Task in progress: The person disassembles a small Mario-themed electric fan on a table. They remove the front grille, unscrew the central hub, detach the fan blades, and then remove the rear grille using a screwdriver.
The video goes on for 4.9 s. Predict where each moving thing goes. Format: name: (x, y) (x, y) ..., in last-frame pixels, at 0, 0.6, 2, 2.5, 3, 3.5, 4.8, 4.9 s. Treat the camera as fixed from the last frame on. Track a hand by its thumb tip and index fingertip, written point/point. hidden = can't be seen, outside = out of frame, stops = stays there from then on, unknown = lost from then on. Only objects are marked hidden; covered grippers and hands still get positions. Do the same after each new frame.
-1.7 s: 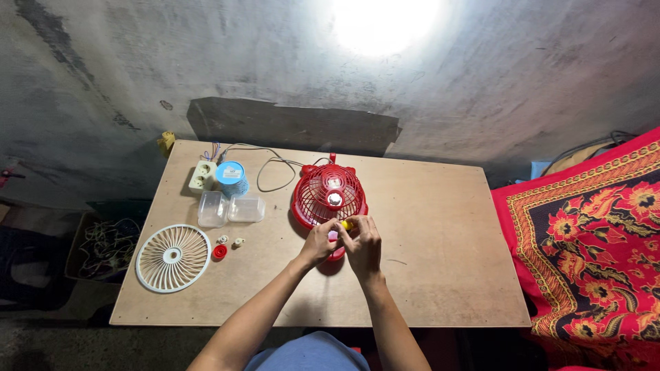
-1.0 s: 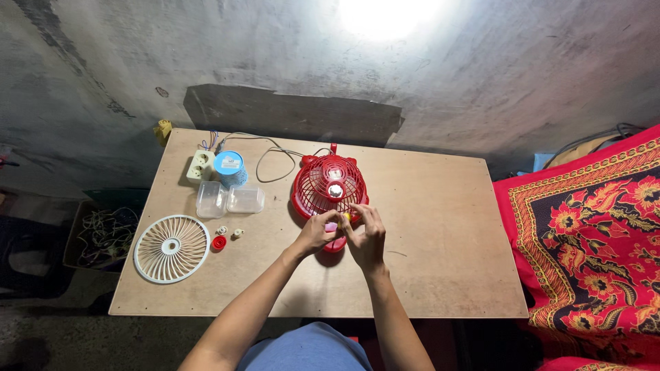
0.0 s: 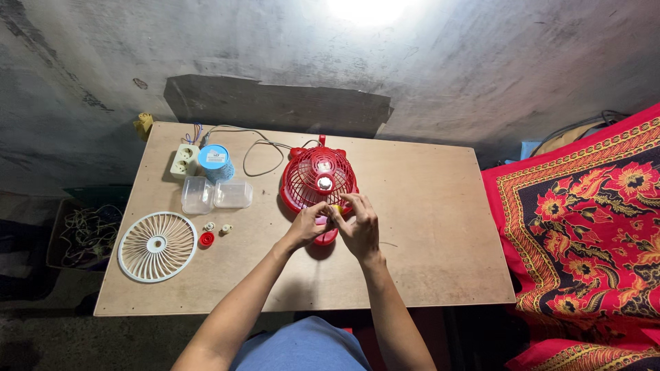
left hand: (335, 224)/(331, 215) (331, 231)/(339, 209) (334, 228)/(334, 216) (335, 233)/(335, 208) (332, 227)/(328, 214) (329, 233)/(337, 203) (332, 226)/(335, 213) (331, 224)/(331, 212)
right hand: (333, 208)/(341, 196) (330, 219)/(328, 197) (328, 212)/(342, 204) (329, 222)/(327, 203) (325, 213)/(339, 199) (332, 217)/(328, 196) (328, 221)/(327, 197) (326, 212)/(333, 193)

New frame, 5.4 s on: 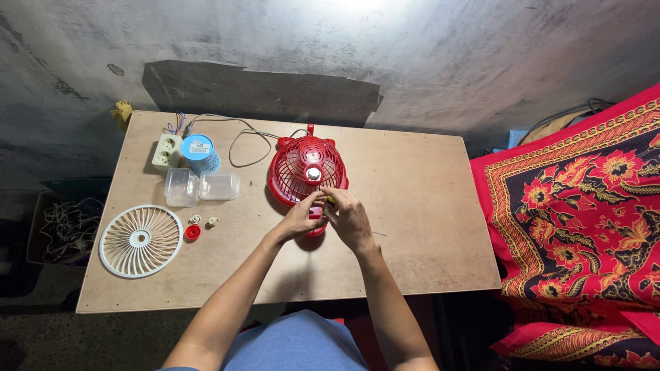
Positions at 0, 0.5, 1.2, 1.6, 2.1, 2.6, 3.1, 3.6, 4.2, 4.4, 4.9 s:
left hand: (328, 220)/(330, 193) (321, 215)/(330, 204) (325, 218)/(324, 207) (326, 214)/(321, 195) (324, 218)/(330, 205) (330, 215)/(320, 204) (324, 217)/(331, 204) (329, 214)/(323, 199) (322, 218)/(331, 208) (329, 216)/(330, 205) (324, 219)/(327, 189)
right hand: (325, 207)/(323, 187) (290, 254)/(282, 226) (322, 187)/(336, 172) (320, 201)/(322, 186) (326, 209)/(319, 185) (320, 200)/(326, 191) (323, 206)/(320, 180) (321, 198)/(329, 191) (320, 207)/(321, 180) (319, 198)/(331, 180) (322, 204)/(322, 181)

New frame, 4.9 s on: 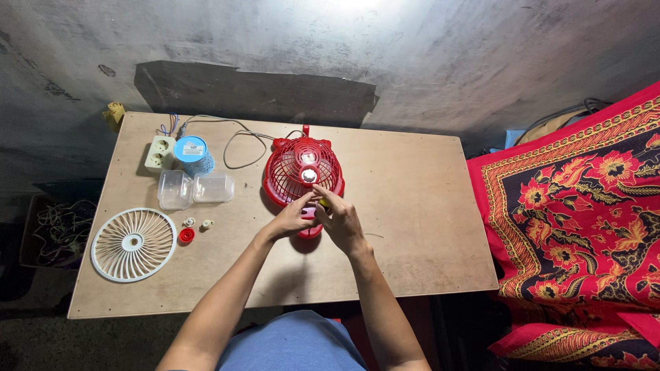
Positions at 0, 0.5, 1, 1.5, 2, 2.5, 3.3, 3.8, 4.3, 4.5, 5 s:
left hand: (319, 222)/(322, 192) (321, 218)/(319, 205) (320, 222)/(321, 195) (323, 217)/(316, 207) (320, 223)/(325, 197) (321, 216)/(312, 205) (318, 219)/(322, 210) (320, 224)/(321, 195) (317, 219)/(325, 212) (319, 215)/(319, 208) (318, 221)/(318, 203)
right hand: (317, 208)/(316, 185) (313, 203)/(326, 183) (317, 208)/(315, 189) (312, 206)/(324, 187) (315, 211)/(314, 192) (311, 206)/(327, 186) (314, 210)/(318, 188) (318, 205)/(321, 191) (322, 213)/(322, 184) (317, 208)/(330, 186) (318, 204)/(326, 189)

